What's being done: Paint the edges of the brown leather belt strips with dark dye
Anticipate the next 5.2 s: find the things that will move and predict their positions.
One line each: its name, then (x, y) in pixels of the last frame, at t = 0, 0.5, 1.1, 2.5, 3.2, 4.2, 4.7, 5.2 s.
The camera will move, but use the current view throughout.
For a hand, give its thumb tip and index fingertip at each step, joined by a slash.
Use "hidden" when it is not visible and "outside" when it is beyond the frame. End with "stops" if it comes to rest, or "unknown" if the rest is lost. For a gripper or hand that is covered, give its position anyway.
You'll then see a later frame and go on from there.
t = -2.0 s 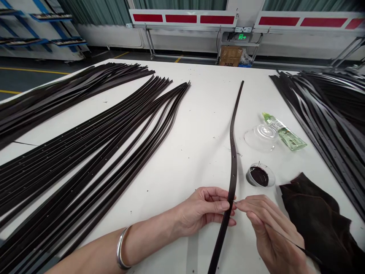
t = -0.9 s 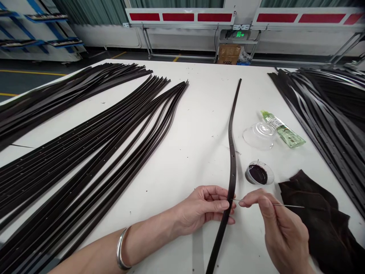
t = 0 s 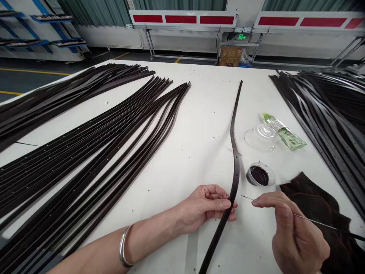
dark brown leather belt strip: (236, 162) (235, 162) (235, 163) (233, 162) (232, 156) stops
thin metal dye applicator rod: (299, 216) (300, 216) (302, 235) (330, 174) (279, 168) (300, 168) (278, 167) (294, 169)
left hand: (233, 205)/(227, 200) (232, 206)/(226, 196) (233, 211)/(239, 200) (232, 206)/(234, 197) (229, 199)/(233, 193) stops
right hand: (276, 210)/(261, 206) (278, 210)/(260, 205) (282, 213)/(269, 206) (306, 168)/(285, 166) (267, 169)/(264, 177) (297, 165)/(279, 172) (266, 169)/(263, 176) (281, 168)/(269, 175)

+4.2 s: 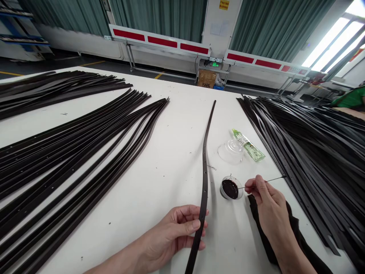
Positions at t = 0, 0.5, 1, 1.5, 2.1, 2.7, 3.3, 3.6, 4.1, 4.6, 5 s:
dark brown leather belt strip: (205, 174) (205, 175) (205, 174) (204, 180) (205, 181) (205, 181) (205, 180) (205, 180) (204, 180) (213, 180) (205, 176)
thin metal dye applicator rod: (261, 182) (246, 182) (256, 183) (260, 200) (245, 227) (239, 228) (240, 224) (239, 224) (259, 215) (243, 202) (259, 183)
left hand: (203, 223)/(206, 215) (203, 222)/(206, 215) (203, 223)/(206, 216) (204, 228)/(207, 217) (204, 228)/(207, 218) (205, 228)/(208, 220) (206, 227)/(208, 219) (206, 227)/(209, 219) (204, 225)/(207, 215) (209, 237)/(215, 234) (205, 226)/(205, 220)
right hand: (258, 179)/(247, 186) (236, 185)/(234, 192) (247, 183)/(239, 190) (251, 200)/(238, 208) (226, 224)/(215, 227) (222, 224)/(212, 229) (221, 222)/(211, 227) (222, 223)/(211, 228) (242, 209)/(228, 207) (217, 193)/(226, 190) (249, 181)/(238, 178)

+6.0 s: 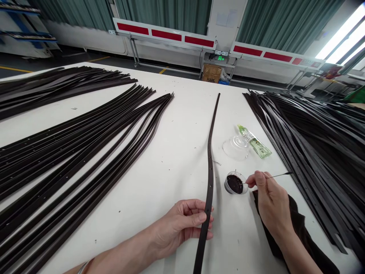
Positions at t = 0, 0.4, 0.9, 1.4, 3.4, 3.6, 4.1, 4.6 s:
dark brown leather belt strip: (210, 168) (209, 171) (211, 172) (211, 173) (214, 177) (218, 177) (201, 195) (186, 183)
thin metal dye applicator rod: (266, 178) (262, 191) (253, 222) (246, 222) outside outside outside outside
left hand: (208, 216)/(209, 211) (210, 218)/(209, 212) (210, 220)/(212, 211) (211, 220)/(211, 213) (217, 231)/(203, 202) (215, 244)/(193, 200) (191, 266)/(207, 246) (197, 248)/(202, 225)
right hand: (256, 176)/(248, 186) (260, 189)/(246, 198) (234, 217)/(223, 223) (229, 218)/(219, 224) (204, 273)/outside outside outside outside/(224, 251)

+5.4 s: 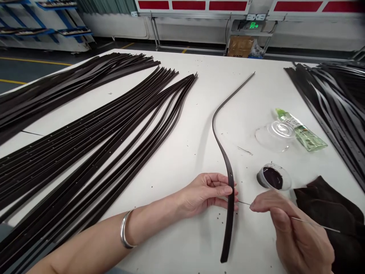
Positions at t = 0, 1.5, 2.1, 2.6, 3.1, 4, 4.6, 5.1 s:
dark brown leather belt strip: (223, 152) (226, 153) (223, 151) (229, 156) (228, 163) (227, 163) (227, 163) (224, 159)
thin metal dye applicator rod: (297, 218) (280, 218) (283, 225) hidden hidden (300, 270) (324, 251) outside
left hand: (235, 190)/(232, 187) (237, 193)/(234, 190) (234, 192)/(233, 188) (225, 179)/(239, 182) (231, 195)/(239, 189) (233, 195)/(239, 190) (232, 193)/(238, 188) (230, 188)/(237, 184)
right hand: (273, 211)/(259, 211) (260, 212)/(246, 213) (254, 212)/(252, 211) unknown

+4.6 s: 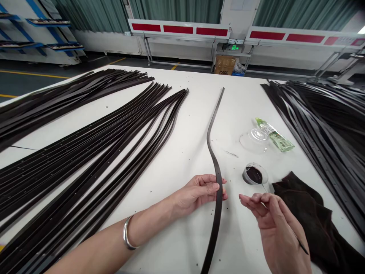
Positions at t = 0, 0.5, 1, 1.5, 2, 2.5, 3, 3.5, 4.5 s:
dark brown leather belt strip: (216, 164) (214, 161) (218, 163) (220, 159) (222, 159) (221, 158) (221, 163) (222, 164) (221, 159)
thin metal dye applicator rod: (286, 221) (328, 226) (304, 171) (277, 167) (269, 168) (287, 167) (269, 200) (261, 203) (272, 165)
right hand: (274, 201)/(259, 203) (305, 213)/(315, 214) (311, 174)/(291, 170) (265, 166)/(262, 176) (260, 167)/(259, 177) (285, 162)/(271, 171) (254, 199)/(242, 200) (245, 200)/(233, 202) (264, 163)/(260, 172)

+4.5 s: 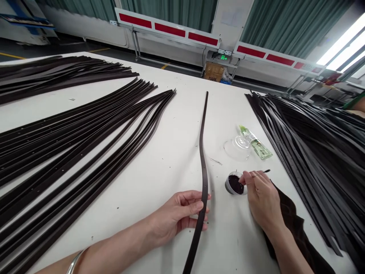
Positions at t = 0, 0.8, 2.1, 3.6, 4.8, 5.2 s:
dark brown leather belt strip: (204, 170) (203, 171) (204, 176) (207, 181) (206, 172) (205, 177)
thin metal dye applicator rod: (254, 177) (266, 188) (241, 225) (263, 220) (269, 182) (249, 218)
left hand: (206, 203)/(210, 199) (206, 205)/(210, 199) (206, 206)/(212, 201) (205, 215)/(212, 212) (207, 206)/(209, 206) (207, 209)/(211, 209)
right hand: (246, 175)/(243, 184) (265, 186)/(248, 193) (223, 221)/(213, 227) (248, 201)/(243, 185) (266, 179)/(251, 185) (234, 217)/(223, 225)

